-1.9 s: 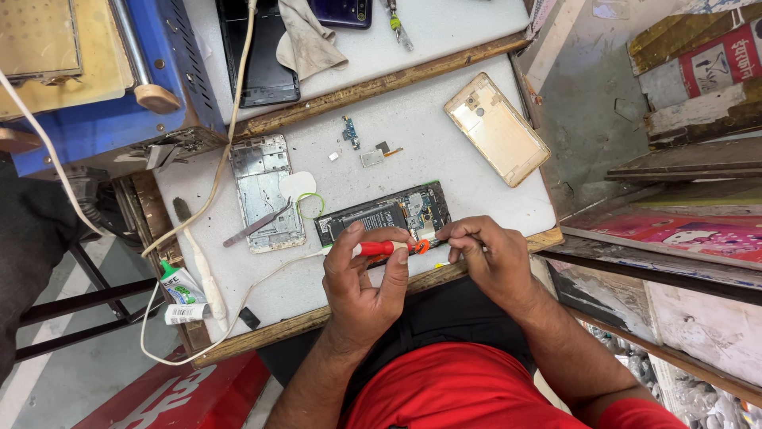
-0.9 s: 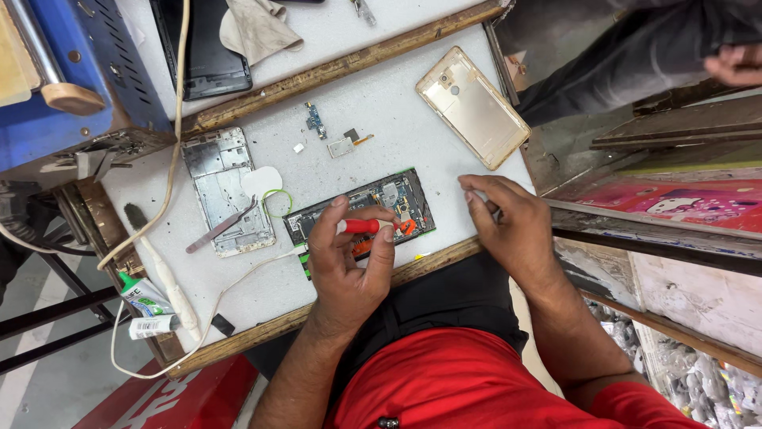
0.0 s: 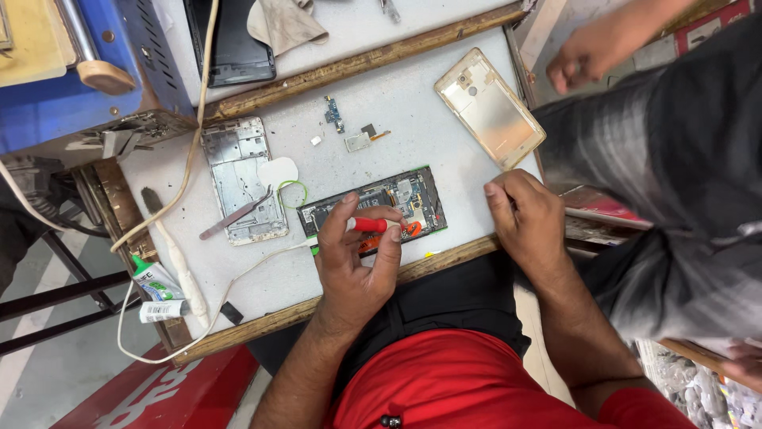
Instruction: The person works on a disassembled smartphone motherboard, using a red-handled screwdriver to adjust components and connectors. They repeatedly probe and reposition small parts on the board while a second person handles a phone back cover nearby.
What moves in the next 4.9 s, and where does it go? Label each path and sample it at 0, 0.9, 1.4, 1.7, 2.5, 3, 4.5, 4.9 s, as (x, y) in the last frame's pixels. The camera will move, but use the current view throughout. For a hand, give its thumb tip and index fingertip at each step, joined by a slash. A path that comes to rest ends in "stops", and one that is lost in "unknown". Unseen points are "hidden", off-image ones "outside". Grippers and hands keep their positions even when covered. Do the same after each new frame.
red-handled screwdriver: (376, 224) (413, 211) (444, 192) (447, 194) (455, 200) (452, 201) (397, 205) (397, 202)
opened smartphone with exposed battery and motherboard: (374, 206) (374, 206) (374, 206) (374, 206) (374, 206) (374, 206) (393, 191) (392, 199)
left hand: (394, 229)/(355, 196) (432, 214)/(402, 180) (464, 196)/(446, 166) (468, 199)/(452, 171) (471, 202)/(456, 179) (472, 203)/(455, 183) (415, 206)/(388, 177) (416, 201)/(388, 170)
right hand: (487, 184)/(497, 189) (478, 190)/(480, 178) (472, 198)/(476, 185) (470, 195)/(472, 183) (469, 197)/(473, 189) (470, 201)/(473, 191) (442, 219)/(432, 199) (438, 222)/(432, 200)

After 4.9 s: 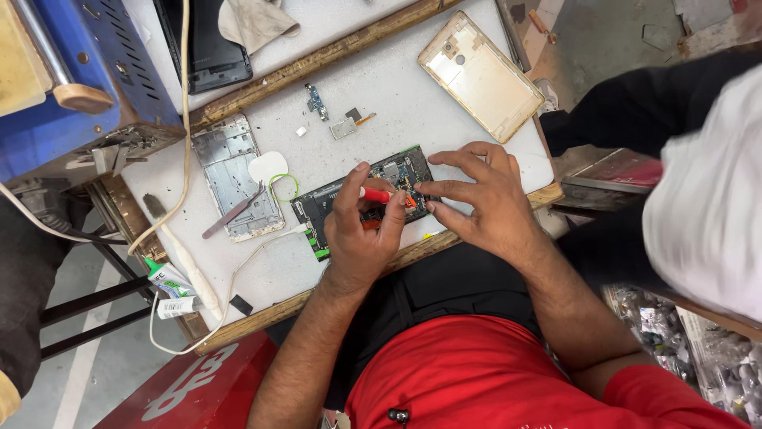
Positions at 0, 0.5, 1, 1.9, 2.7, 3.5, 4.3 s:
red-handled screwdriver: (379, 197) (378, 198) (416, 214) hidden (429, 215) (310, 270) (95, 207)
opened smartphone with exposed battery and motherboard: (366, 197) (366, 188) (358, 197) (356, 204) (351, 208) (366, 209) (368, 204)
left hand: (401, 193)/(364, 165) (400, 195)/(363, 169) (432, 213)/(435, 203) (445, 224)/(473, 198) (444, 235)/(472, 216) (315, 277)/(294, 247) (117, 171)/(56, 164)
right hand: (429, 211)/(421, 189) (429, 213)/(419, 189) (430, 212)/(423, 186) (438, 214)/(431, 193) (440, 213)/(427, 187) (428, 217)/(419, 173) (441, 191)/(433, 163)

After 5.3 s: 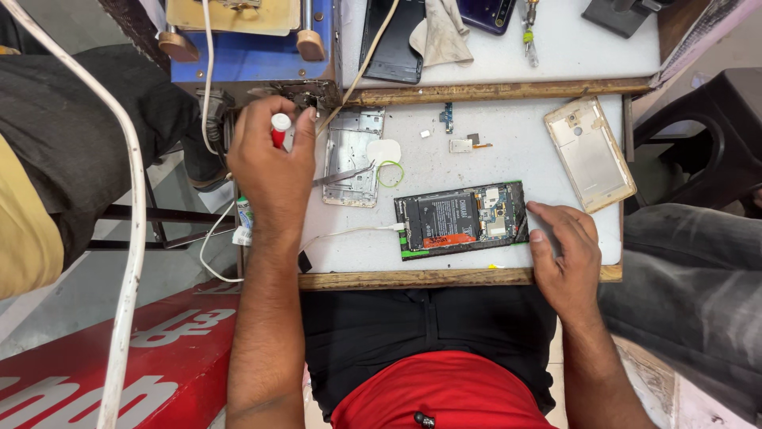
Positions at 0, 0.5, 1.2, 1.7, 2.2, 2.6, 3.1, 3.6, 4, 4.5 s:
red-handled screwdriver: (277, 137) (267, 136) (277, 131) (266, 134) (433, 174) (436, 151) (437, 155) (479, 181) stops
opened smartphone with exposed battery and motherboard: (461, 219) (461, 219) (461, 219) (461, 219) (461, 219) (461, 219) (461, 219) (479, 221) stops
left hand: (310, 113)/(287, 108) (286, 104)/(271, 98) (291, 100)/(277, 94) (280, 104)/(275, 97) (427, 180)/(434, 159) (448, 160)/(431, 113) (449, 163)/(434, 116) (501, 187)/(477, 143) (503, 190)/(483, 146) (503, 190)/(485, 148)
right hand: (532, 229)/(533, 205) (531, 229)/(532, 206) (530, 227)/(531, 206) (529, 229)/(531, 206) (536, 230)/(537, 205) (537, 233)/(537, 208) (535, 234)/(537, 210) (530, 236)/(523, 217) stops

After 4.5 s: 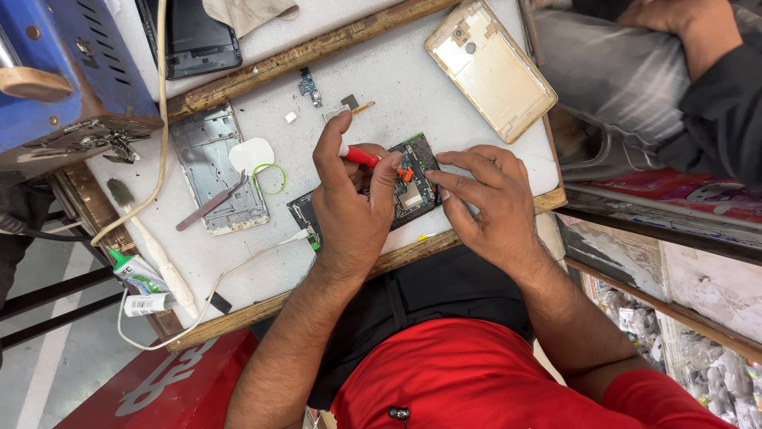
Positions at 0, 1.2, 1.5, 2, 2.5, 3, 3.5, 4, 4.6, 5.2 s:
red-handled screwdriver: (366, 158) hidden hidden hidden (438, 178) (424, 184) (439, 185) (359, 221) (268, 262) (314, 275)
opened smartphone with exposed battery and motherboard: (394, 191) (328, 204) (324, 206) (325, 208) (324, 204) (328, 208) (331, 208) (328, 209) (368, 207) (366, 205)
left hand: (393, 157)/(347, 119) (428, 174)/(451, 141) (428, 180)/(436, 141) (424, 180)/(428, 144) (432, 200)/(474, 171) (439, 196)/(469, 166) (435, 200)/(470, 173) (446, 204)/(462, 172) (283, 257)/(267, 229) (326, 268)/(304, 246)
right hand: (447, 192)/(431, 175) (446, 196)/(437, 176) (448, 196)/(436, 179) (449, 192)/(433, 175) (448, 194)/(442, 182) (451, 201)/(446, 186) (449, 201)/(441, 180) (449, 202)/(443, 184) (455, 200)/(442, 174) (445, 216)/(429, 191)

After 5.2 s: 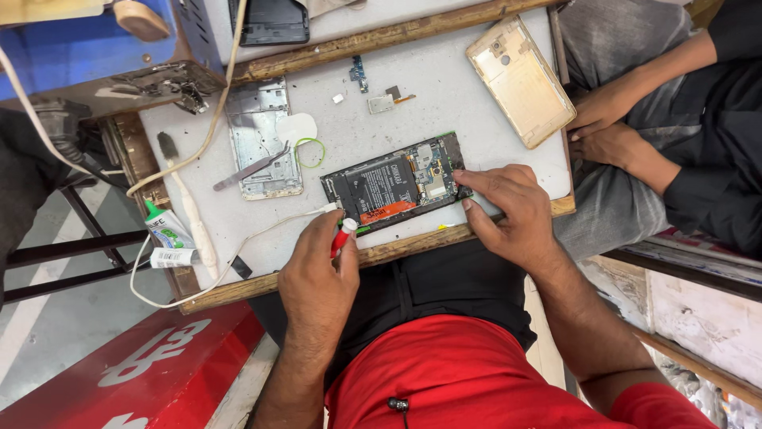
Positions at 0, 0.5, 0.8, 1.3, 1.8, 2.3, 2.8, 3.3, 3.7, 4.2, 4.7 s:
red-handled screwdriver: (339, 241) (372, 227) (380, 235) (380, 238) (417, 232) (407, 232) (397, 232) (386, 232) (308, 227) (333, 217) (332, 217)
left hand: (351, 237)/(335, 211) (367, 238)/(369, 198) (371, 239)/(379, 206) (372, 240)/(375, 212) (401, 228)/(416, 200) (405, 227)/(417, 193) (410, 241)/(415, 195) (375, 236)/(373, 196) (307, 228)/(302, 197) (327, 220)/(330, 196) (333, 225)/(328, 194)
right hand: (468, 201)/(459, 174) (443, 224)/(432, 194) (442, 223)/(429, 195) (443, 220)/(427, 194) (451, 210)/(436, 186) (448, 213)/(433, 188) (451, 213)/(437, 188) (451, 209)/(435, 185) (418, 229)/(401, 193) (380, 257)/(361, 211) (379, 254)/(360, 210)

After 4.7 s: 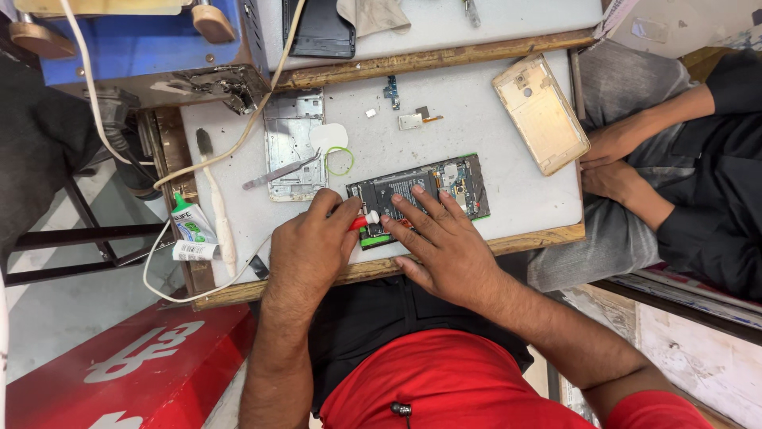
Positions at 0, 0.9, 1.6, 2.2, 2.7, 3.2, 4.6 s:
red-handled screwdriver: (358, 223) (341, 245) (418, 285) (427, 384) (244, 235) (181, 128) (197, 103)
left hand: (359, 231)/(357, 200) (350, 249)/(346, 218) (424, 297)/(426, 274) (440, 309)/(431, 287) (265, 222)/(252, 211) (196, 106)/(172, 98) (215, 94)/(206, 74)
right hand: (399, 263)/(385, 218) (478, 221)/(469, 189) (457, 239)/(452, 215) (475, 230)/(475, 198) (496, 227)/(495, 192) (502, 216)/(500, 190) (507, 220)/(507, 192)

